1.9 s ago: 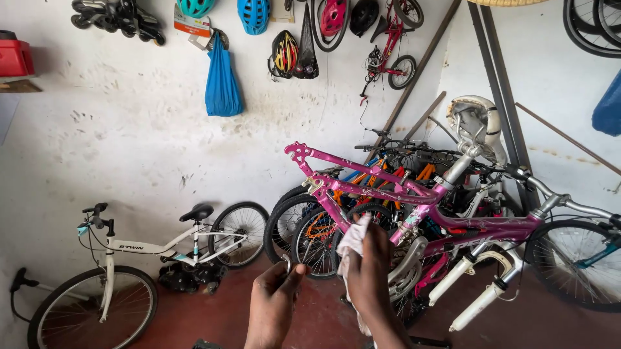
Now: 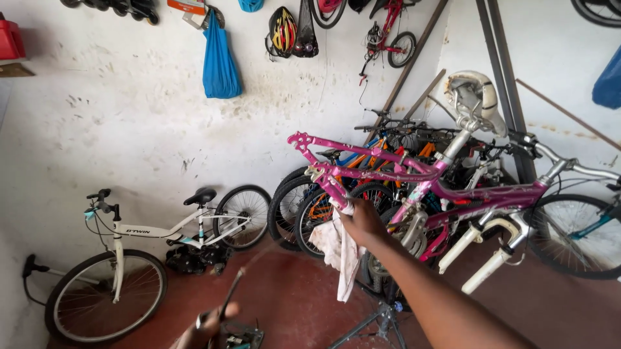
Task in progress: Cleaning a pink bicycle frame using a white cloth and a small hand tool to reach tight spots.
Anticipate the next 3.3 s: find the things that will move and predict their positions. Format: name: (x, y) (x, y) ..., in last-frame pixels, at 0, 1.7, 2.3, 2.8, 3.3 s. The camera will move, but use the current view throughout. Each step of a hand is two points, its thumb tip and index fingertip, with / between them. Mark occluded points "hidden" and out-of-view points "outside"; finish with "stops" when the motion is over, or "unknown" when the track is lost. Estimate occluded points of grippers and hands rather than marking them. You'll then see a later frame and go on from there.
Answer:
white cloth: (338, 247) (309, 267) (326, 258) (322, 299) (379, 308)
thin black-handled screwdriver: (230, 296) (285, 294) (267, 297) (254, 299) (345, 291)
left hand: (218, 314)/(235, 305) (289, 292)/(304, 287) unknown
right hand: (343, 215)/(340, 205) (302, 209)/(302, 216) (318, 214)/(325, 214) (338, 259)/(336, 260) (385, 271)/(380, 283)

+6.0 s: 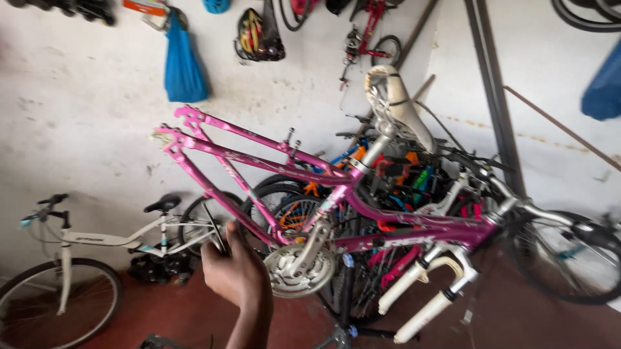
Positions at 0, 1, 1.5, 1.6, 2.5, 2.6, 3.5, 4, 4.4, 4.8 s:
white cloth: hidden hidden hidden hidden (231, 169) (153, 154) (278, 202) (288, 193) (318, 180) (285, 177)
pink bicycle frame: hidden (339, 198) (339, 198) (339, 198) (339, 198) (329, 195) (348, 208) (343, 208) (354, 209) (339, 201)
thin black-handled screwdriver: (215, 231) hidden hidden hidden (112, 188) (116, 191) (135, 211) (127, 206) hidden hidden

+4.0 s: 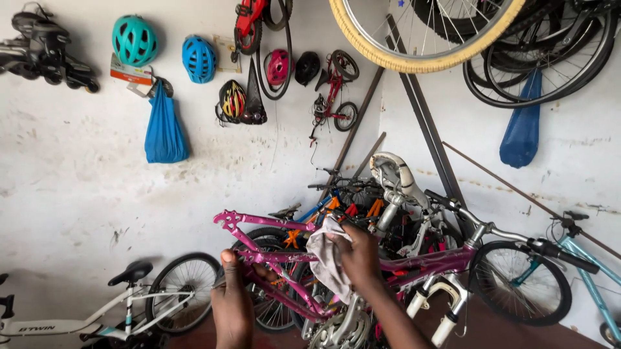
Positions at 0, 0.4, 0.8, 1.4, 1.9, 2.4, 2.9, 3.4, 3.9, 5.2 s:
white cloth: (328, 255) (350, 240) (327, 241) (330, 264) (330, 266) (356, 267) (358, 265) (356, 277) (355, 278) (310, 242)
pink bicycle frame: (380, 264) (392, 264) (377, 258) (372, 261) (374, 259) (386, 263) (377, 257) (366, 260) (366, 259) (360, 262)
left hand: (224, 248)/(272, 277) (221, 252)/(275, 283) (222, 249)/(271, 281) (223, 243)/(211, 249) (265, 237)/(257, 267) (247, 245)/(251, 267) (248, 236)/(248, 272) (241, 253)/(235, 272) (239, 253)/(234, 271) (235, 254)/(240, 283)
right hand: (339, 238)/(336, 233) (370, 232)/(367, 225) (325, 233)/(334, 243) (329, 234)/(335, 240) (330, 239)/(331, 250) (361, 251)/(364, 248) (347, 231)/(353, 253) (349, 247)/(350, 243) (345, 241)/(348, 239) (310, 239)/(306, 228)

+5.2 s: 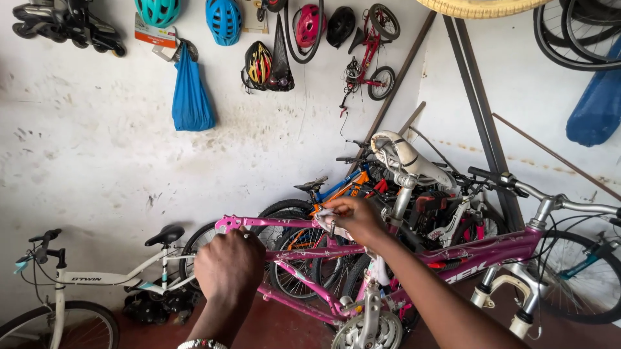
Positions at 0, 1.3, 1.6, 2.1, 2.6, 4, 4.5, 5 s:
white cloth: (329, 223) (324, 221) (340, 224) (321, 230) (333, 231) outside outside outside
pink bicycle frame: (386, 248) (385, 246) (387, 248) (385, 246) (385, 246) (388, 240) (388, 233) (388, 233)
thin black-handled screwdriver: hidden hidden hidden hidden hidden (314, 264) outside outside
left hand: (241, 234)/(245, 267) (242, 244)/(242, 264) (241, 243)/(241, 266) (241, 246)/(236, 256) (260, 253)/(257, 263) (337, 232)/(343, 259) outside outside
right hand: (329, 220)/(325, 207) (306, 224)/(325, 221) (330, 193)/(339, 204) (314, 229)/(310, 224) (334, 232)/(327, 231) outside outside outside

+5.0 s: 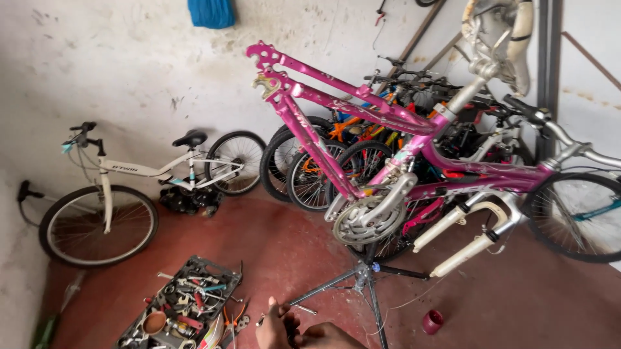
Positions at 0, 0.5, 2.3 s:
white cloth: outside outside (200, 347)
thin black-handled screwdriver: (258, 317) outside hidden
teal T-handle hex key: hidden outside (64, 341)
left hand: (272, 297)/(288, 308) outside (54, 333)/(40, 334)
right hand: (296, 341)/(293, 345) outside (195, 340)/(195, 345)

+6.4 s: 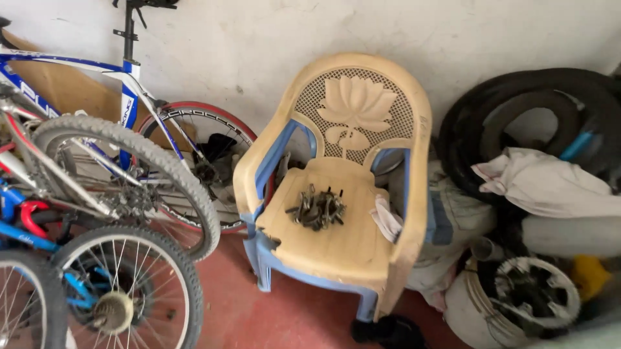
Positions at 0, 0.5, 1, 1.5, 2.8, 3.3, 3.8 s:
white cloth: hidden (292, 257) (295, 243) (298, 228) (267, 231) (146, 343) hidden
teal T-handle hex key: hidden (263, 242) (270, 225) (277, 208) (244, 203) (35, 337) hidden
silver rear derailleur: (310, 208) (310, 208) (310, 208) (310, 208) (271, 189) (87, 297) hidden

